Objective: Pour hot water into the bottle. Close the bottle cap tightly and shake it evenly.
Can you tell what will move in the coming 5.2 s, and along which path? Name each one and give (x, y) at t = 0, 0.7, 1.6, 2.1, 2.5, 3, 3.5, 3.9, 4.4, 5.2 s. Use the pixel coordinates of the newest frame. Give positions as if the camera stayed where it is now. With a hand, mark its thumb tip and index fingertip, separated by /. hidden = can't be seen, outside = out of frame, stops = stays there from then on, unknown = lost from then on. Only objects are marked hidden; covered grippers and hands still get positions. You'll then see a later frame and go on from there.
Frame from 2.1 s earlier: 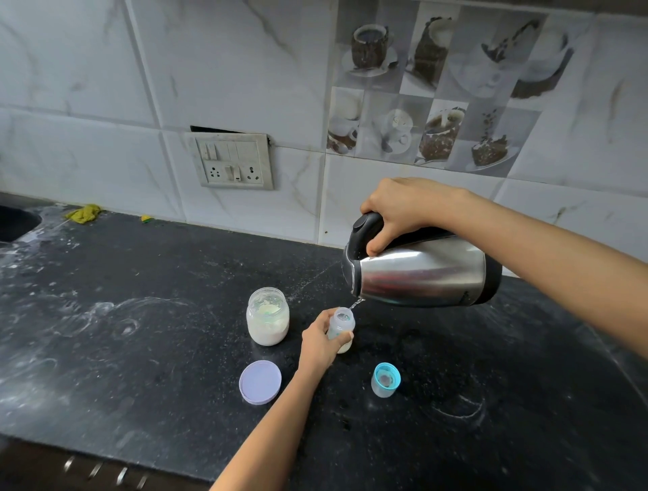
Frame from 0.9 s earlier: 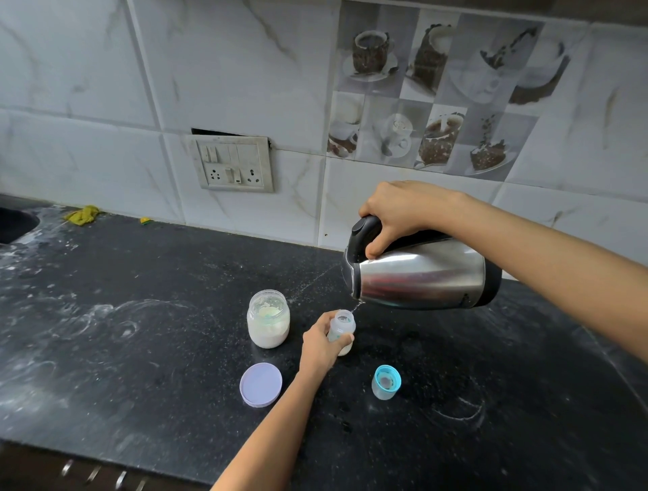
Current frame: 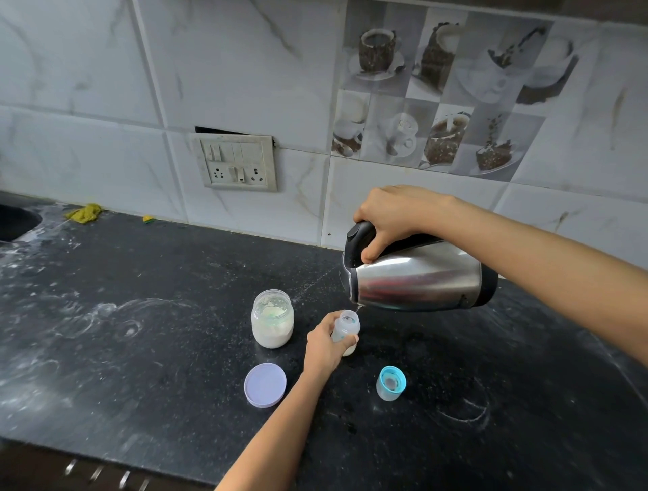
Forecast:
steel electric kettle: (420, 273) (415, 276) (423, 314) (454, 334) (463, 345) (466, 348) stops
teal bottle ring with nipple: (392, 380) (392, 380) (392, 380) (392, 380) (392, 380) (392, 380) (390, 380) (389, 383) (397, 359) (349, 317)
left hand: (357, 340)/(346, 315) (356, 340)/(347, 315) (355, 343)/(349, 318) (357, 341)/(347, 317) (358, 341)/(347, 317) (358, 340)/(346, 316) (355, 359)/(332, 338) (392, 405)/(383, 370) (392, 401)/(381, 372) (356, 343)/(348, 316)
right hand: (364, 258)/(379, 230) (358, 259)/(373, 233) (410, 278)/(430, 270) (486, 308)/(502, 305) (517, 332)/(529, 329) (531, 346)/(549, 333) (386, 390)/(379, 350) (383, 393)/(377, 362) (390, 367)/(385, 341) (351, 330)/(349, 307)

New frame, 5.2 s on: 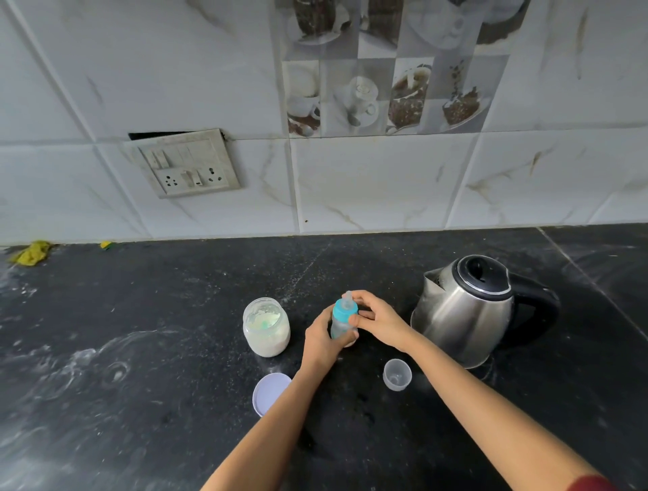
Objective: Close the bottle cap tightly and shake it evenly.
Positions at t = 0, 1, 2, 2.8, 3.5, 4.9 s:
teal bottle ring with nipple: (345, 309) (347, 312) (346, 310) (346, 312) (346, 320) (345, 323)
clear plastic bottle cap: (397, 375) (397, 375) (397, 375) (392, 374) (350, 301) (345, 315)
left hand: (358, 334)/(343, 307) (352, 337)/(336, 309) (353, 335)/(344, 312) (352, 337)/(337, 313) (354, 344)/(339, 318) (355, 344)/(342, 321)
right hand: (350, 322)/(343, 298) (368, 319)/(369, 312) (335, 319)/(348, 300) (384, 395)/(395, 361) (346, 315)/(343, 285) (350, 331)/(333, 314)

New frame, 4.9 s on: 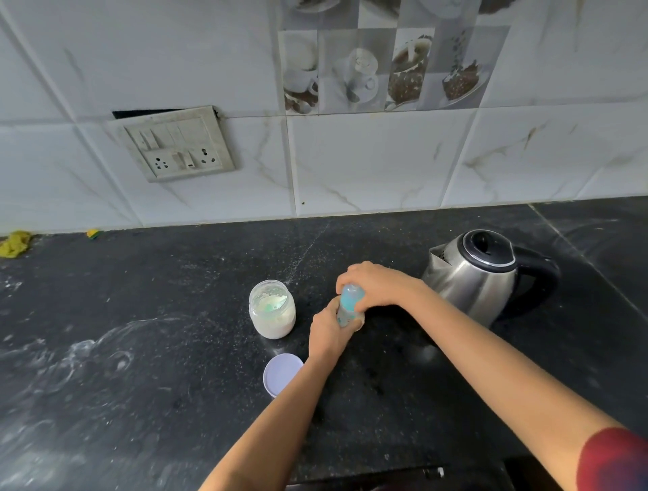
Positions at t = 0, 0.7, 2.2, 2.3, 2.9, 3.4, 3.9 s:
clear baby bottle: (347, 316) (353, 319) (371, 256) (366, 266) (367, 257) (368, 271) (371, 256)
teal bottle ring with nipple: (350, 302) (351, 292) (389, 224) (375, 228) (387, 226) (377, 236) (390, 224)
clear plastic bottle cap: (352, 294) (350, 278) (397, 214) (381, 213) (396, 216) (383, 223) (400, 214)
left hand: (362, 321)/(348, 300) (362, 315)/(350, 303) (354, 365)/(348, 333) (353, 364)/(346, 332) stops
right hand: (358, 309)/(340, 293) (361, 291)/(364, 258) (386, 240)/(395, 211) (379, 242)/(385, 209) (378, 238)/(395, 212) (375, 247)/(385, 220) (381, 238)/(395, 211)

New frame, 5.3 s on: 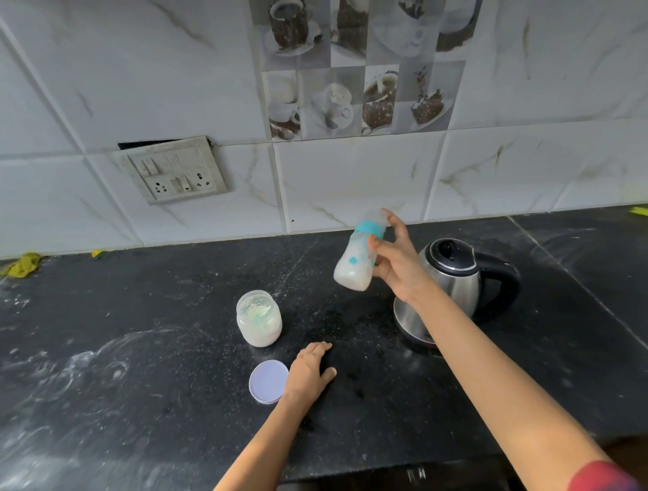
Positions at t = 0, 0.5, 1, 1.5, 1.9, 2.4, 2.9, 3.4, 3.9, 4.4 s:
clear baby bottle: (357, 263) (360, 264) (362, 249) (357, 266) (360, 267) (365, 273) (362, 275) (362, 283) (347, 284) (348, 286)
teal bottle ring with nipple: (371, 229) (369, 229) (378, 218) (365, 231) (376, 239) (383, 246) (376, 248) (369, 259) (357, 252) (352, 250)
clear plastic bottle cap: (377, 217) (373, 216) (386, 209) (368, 218) (382, 230) (388, 237) (381, 237) (373, 251) (361, 238) (354, 235)
left hand: (334, 366)/(328, 340) (334, 366)/(329, 340) (334, 366)/(329, 340) (333, 365)/(328, 339) (336, 363)/(330, 342) (343, 367)/(338, 352) stops
right hand: (365, 241)/(377, 214) (367, 240)/(377, 211) (370, 229)/(384, 207) (360, 244)/(370, 216) (368, 248)/(378, 229) (374, 257)/(384, 237) (367, 261)/(376, 237) (366, 254)/(363, 252) (355, 263)/(363, 239) (346, 258)/(359, 233)

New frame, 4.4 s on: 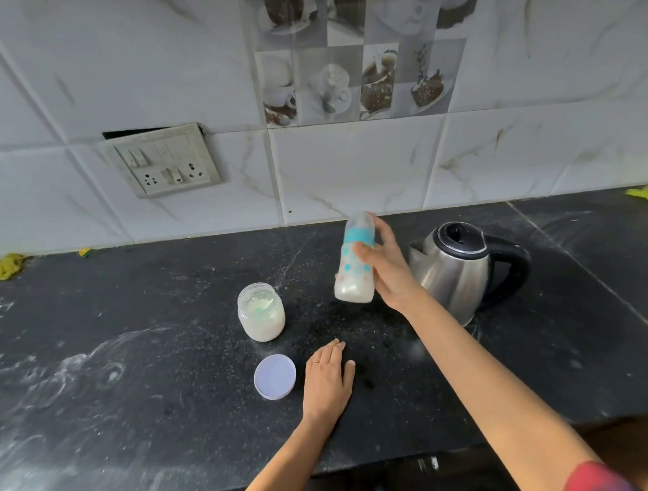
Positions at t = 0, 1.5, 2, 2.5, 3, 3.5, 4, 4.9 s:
clear baby bottle: (355, 273) (369, 244) (370, 249) (365, 255) (363, 256) (375, 233) (367, 256) (377, 245)
teal bottle ring with nipple: (358, 236) (394, 220) (392, 216) (380, 217) (374, 218) (394, 201) (373, 217) (395, 208)
clear plastic bottle cap: (360, 221) (404, 213) (399, 205) (387, 203) (380, 203) (403, 191) (378, 201) (405, 196)
right hand: (353, 244)/(365, 219) (384, 221)/(394, 210) (379, 220)/(393, 199) (373, 224)/(383, 197) (371, 224)/(378, 195) (387, 204)/(396, 187) (373, 219)/(376, 194) (384, 215)/(395, 188)

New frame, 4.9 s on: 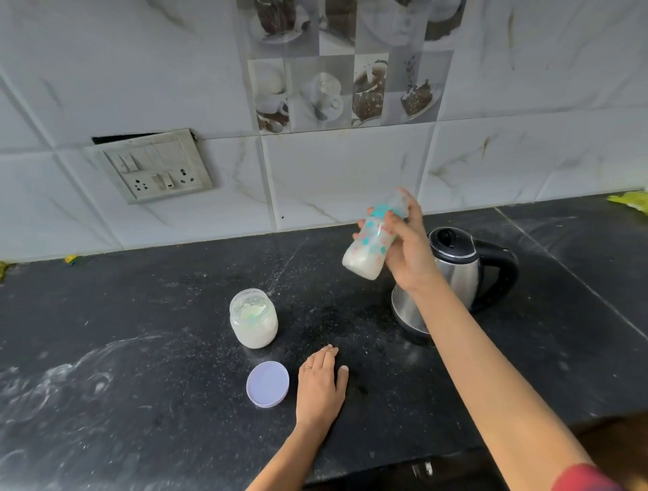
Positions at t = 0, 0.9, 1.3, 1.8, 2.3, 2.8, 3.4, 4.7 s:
clear baby bottle: (370, 250) (354, 265) (347, 258) (356, 248) (359, 247) (357, 247) (351, 270) (362, 256)
teal bottle ring with nipple: (387, 214) (371, 240) (365, 226) (380, 222) (383, 222) (381, 221) (360, 234) (376, 226)
clear plastic bottle cap: (396, 201) (380, 232) (374, 212) (389, 211) (391, 215) (388, 214) (363, 223) (381, 216)
right hand: (376, 221)/(386, 193) (365, 240)/(368, 232) (354, 238)/(373, 205) (366, 232)/(384, 207) (372, 231)/(381, 212) (370, 229)/(377, 213) (361, 238)/(363, 226) (376, 230)/(376, 219)

